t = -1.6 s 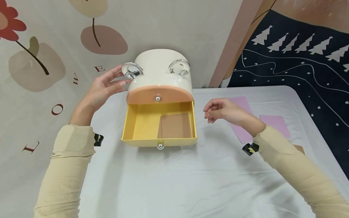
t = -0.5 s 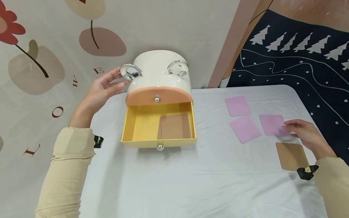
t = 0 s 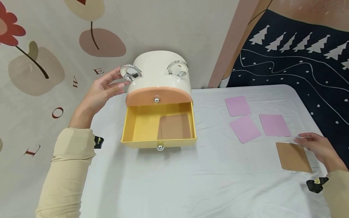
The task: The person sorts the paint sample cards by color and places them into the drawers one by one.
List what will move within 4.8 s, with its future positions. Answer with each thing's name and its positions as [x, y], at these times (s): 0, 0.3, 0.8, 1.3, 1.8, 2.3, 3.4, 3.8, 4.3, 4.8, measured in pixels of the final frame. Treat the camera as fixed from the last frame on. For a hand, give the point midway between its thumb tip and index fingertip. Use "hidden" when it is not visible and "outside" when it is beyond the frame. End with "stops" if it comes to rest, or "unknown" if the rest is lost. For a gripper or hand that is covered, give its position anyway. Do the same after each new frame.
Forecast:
brown paint sample card: [293, 157] [293, 157] [293, 157] [293, 157] [289, 158] [277, 143] [191, 117] [176, 121] [176, 125] [176, 126]
right hand: [293, 138] [298, 146] [297, 148] [296, 148] [297, 148] [287, 131] [200, 98] [184, 103] [182, 108] [179, 118]

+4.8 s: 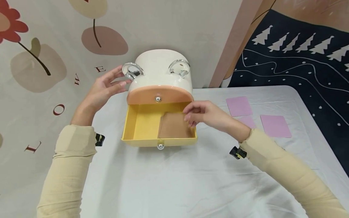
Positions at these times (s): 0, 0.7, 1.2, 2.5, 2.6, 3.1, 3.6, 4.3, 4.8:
yellow drawer: [160, 125] [160, 125] [160, 117] [161, 108] stops
green drawer: hidden hidden hidden [161, 119] [161, 119] [161, 119] [163, 125] [162, 133] [162, 133]
right hand: [181, 117] [159, 154] [160, 136] [162, 126] [161, 125] [160, 126] [161, 142] [160, 162] [170, 152]

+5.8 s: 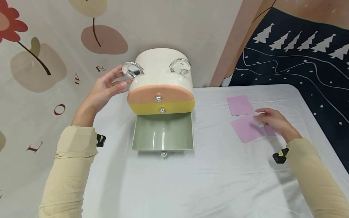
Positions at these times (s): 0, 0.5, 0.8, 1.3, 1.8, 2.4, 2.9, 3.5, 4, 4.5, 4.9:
pink paint sample card: [246, 129] [246, 129] [246, 129] [242, 133] [238, 130] [204, 124] [173, 133] [167, 138] stops
right hand: [250, 114] [247, 122] [247, 122] [247, 127] [247, 123] [212, 115] [179, 124] [188, 123] [230, 114] [271, 120] [283, 125]

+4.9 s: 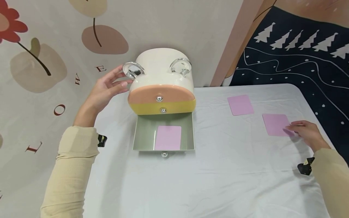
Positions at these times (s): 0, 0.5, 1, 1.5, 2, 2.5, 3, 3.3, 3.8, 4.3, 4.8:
pink paint sample card: [277, 125] [277, 125] [266, 122] [253, 119] [218, 121] [187, 128] [171, 137] stops

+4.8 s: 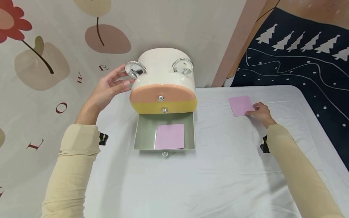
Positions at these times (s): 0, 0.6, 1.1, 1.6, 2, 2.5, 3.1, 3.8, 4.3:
pink paint sample card: [242, 106] [239, 107] [238, 113] [221, 117] [198, 123] [175, 135] [166, 133] stops
right hand: [246, 109] [245, 112] [245, 117] [229, 121] [208, 127] [184, 136] [176, 141] [162, 163] [164, 148]

